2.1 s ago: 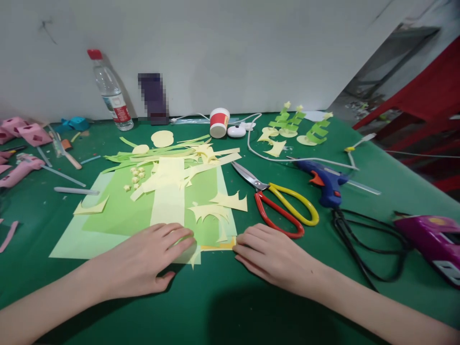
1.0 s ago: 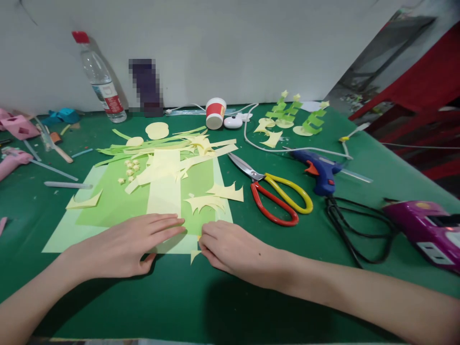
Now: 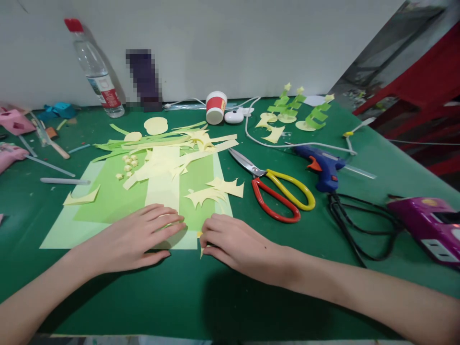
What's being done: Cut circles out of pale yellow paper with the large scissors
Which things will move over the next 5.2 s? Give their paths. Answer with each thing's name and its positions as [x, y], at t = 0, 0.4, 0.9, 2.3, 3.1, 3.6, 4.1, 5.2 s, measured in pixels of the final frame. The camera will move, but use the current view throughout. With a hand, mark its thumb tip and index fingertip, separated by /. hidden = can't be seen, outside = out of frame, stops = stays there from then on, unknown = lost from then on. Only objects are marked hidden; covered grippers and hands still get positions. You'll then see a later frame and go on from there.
large pale yellow paper sheet: hidden hidden [184, 237] [184, 237] [195, 202] [198, 202] [198, 201] [208, 200]
stack of green and yellow paper sheets: [141, 196] [143, 193] [146, 191] stops
small curved pale yellow paper scrap: [202, 252] [233, 181] [231, 175] stops
left hand: [168, 247]/[185, 228] [169, 240]/[186, 222] [172, 227]/[186, 220] [169, 239]/[194, 220] [176, 210]/[173, 224] [178, 211]/[180, 216] [177, 207]/[173, 219] [173, 211]/[184, 207]
right hand: [201, 252]/[205, 253] [235, 177]/[229, 179] [242, 240]/[236, 240] [226, 225]/[222, 226] [218, 189]/[221, 193] [217, 191]/[221, 197] [221, 187]/[221, 193] [224, 196]/[221, 203]

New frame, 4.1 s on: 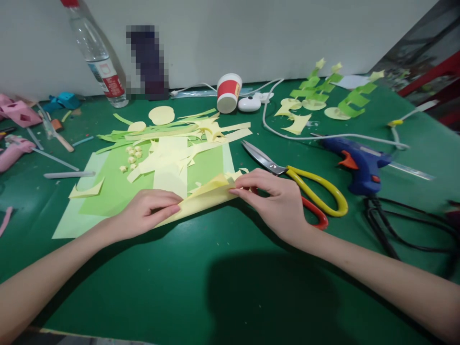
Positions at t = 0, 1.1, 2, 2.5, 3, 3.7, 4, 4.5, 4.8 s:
large pale yellow paper sheet: [205, 202] [217, 202] [216, 299] hidden [266, 118] [225, 105] [268, 109] [249, 175] [241, 181]
stack of green and yellow paper sheets: [148, 182] [148, 185] [132, 184] [123, 187] [113, 191] stops
left hand: [180, 209]/[176, 222] [176, 214]/[189, 209] [168, 221]/[186, 209] unknown
right hand: [232, 188]/[232, 195] [236, 199]/[232, 208] unknown

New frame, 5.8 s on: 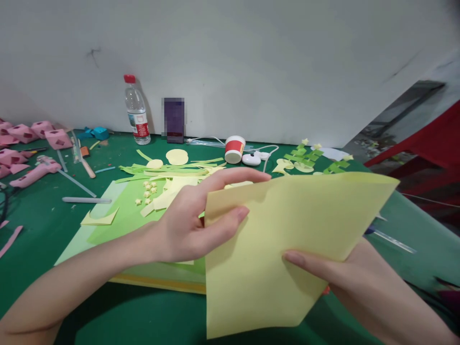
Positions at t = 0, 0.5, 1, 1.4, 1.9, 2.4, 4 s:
left hand: [246, 209]/[265, 181] [259, 222]/[281, 172] [252, 217]/[282, 181] [250, 216]/[284, 184] [250, 221]/[290, 186] [239, 211]/[266, 176] [232, 200]/[251, 161]
right hand: [276, 249]/[272, 218] [282, 252]/[278, 203] [282, 258]/[275, 209] [283, 261]/[276, 215] [283, 261]/[274, 213] [291, 254]/[272, 223] [331, 216]/[314, 213]

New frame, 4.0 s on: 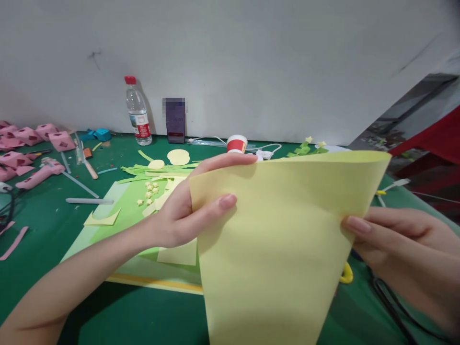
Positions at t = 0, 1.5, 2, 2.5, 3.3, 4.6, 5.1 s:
large pale yellow paper sheet: [277, 249] [294, 248] [292, 248] [289, 248] [294, 252] [300, 259] [307, 306]
left hand: [232, 202]/[251, 162] [250, 212]/[247, 221] [251, 210]/[253, 222] [246, 205]/[248, 218] [243, 201]/[250, 216] [211, 167]/[210, 185] [188, 219]/[184, 237]

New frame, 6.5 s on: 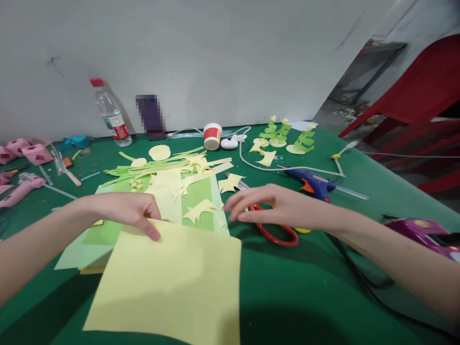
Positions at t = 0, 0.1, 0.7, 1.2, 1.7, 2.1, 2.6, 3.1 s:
large pale yellow paper sheet: [172, 283] [187, 285] [187, 289] [213, 270] [213, 279] [261, 254] [213, 231] [232, 217]
left hand: [159, 239]/[135, 238] [174, 241]/[151, 239] [167, 237]/[147, 245] [191, 232]/[165, 228] [221, 233]/[222, 245] unknown
right hand: [237, 225]/[233, 232] [214, 231]/[206, 241] [252, 245]/[258, 264] [233, 223]/[239, 227] [220, 228]/[239, 236] [266, 214]/[295, 221] [224, 200]/[242, 206] [238, 186]/[244, 195]

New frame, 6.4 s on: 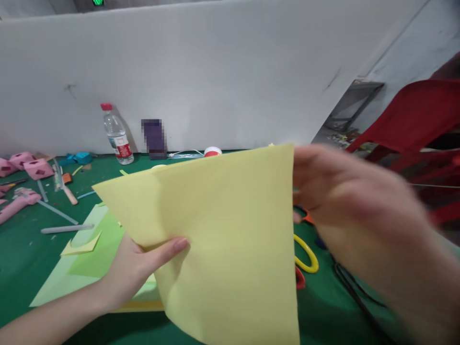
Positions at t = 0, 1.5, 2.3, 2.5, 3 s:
left hand: [189, 233]/[185, 213] [171, 234]/[171, 225] [174, 232]/[177, 231] [183, 233]/[183, 225] [168, 231]/[128, 260]
right hand: [269, 189]/[247, 168] [257, 213]/[277, 255] [258, 211]/[280, 251] [253, 207]/[268, 236] [254, 185]/[265, 200]

